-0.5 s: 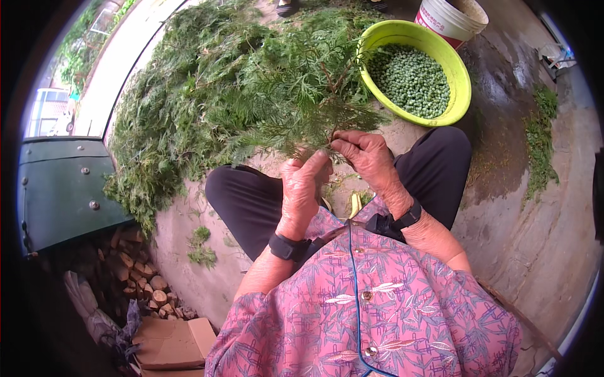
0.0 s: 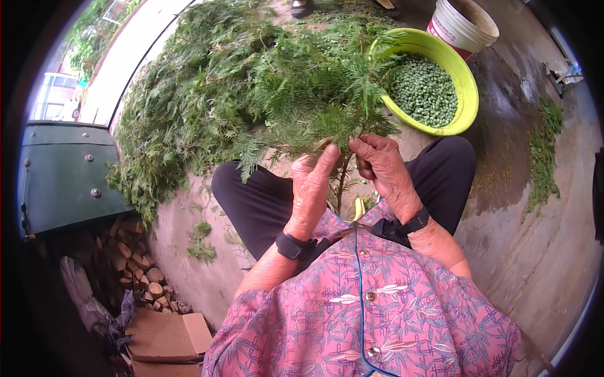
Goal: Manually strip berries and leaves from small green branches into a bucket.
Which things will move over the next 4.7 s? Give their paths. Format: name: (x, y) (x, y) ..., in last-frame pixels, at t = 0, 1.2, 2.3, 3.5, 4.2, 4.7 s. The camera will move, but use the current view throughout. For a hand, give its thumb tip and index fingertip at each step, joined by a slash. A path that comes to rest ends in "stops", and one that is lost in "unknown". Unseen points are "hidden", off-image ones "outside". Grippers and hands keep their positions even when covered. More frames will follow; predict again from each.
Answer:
leafy green cypress branch: (330, 106) (322, 115) (292, 119) (289, 122) (315, 120) (297, 95)
left hand: (333, 148)/(338, 147) (341, 148)/(338, 139) (309, 141)/(297, 130) (241, 135)/(243, 133) (349, 148)/(340, 135) (358, 188)/(352, 189)
right hand: (353, 142)/(351, 149) (343, 160)/(341, 159) (465, 78)/(444, 58) (352, 167)/(358, 180) (350, 155)/(346, 167) (369, 153)/(367, 160)

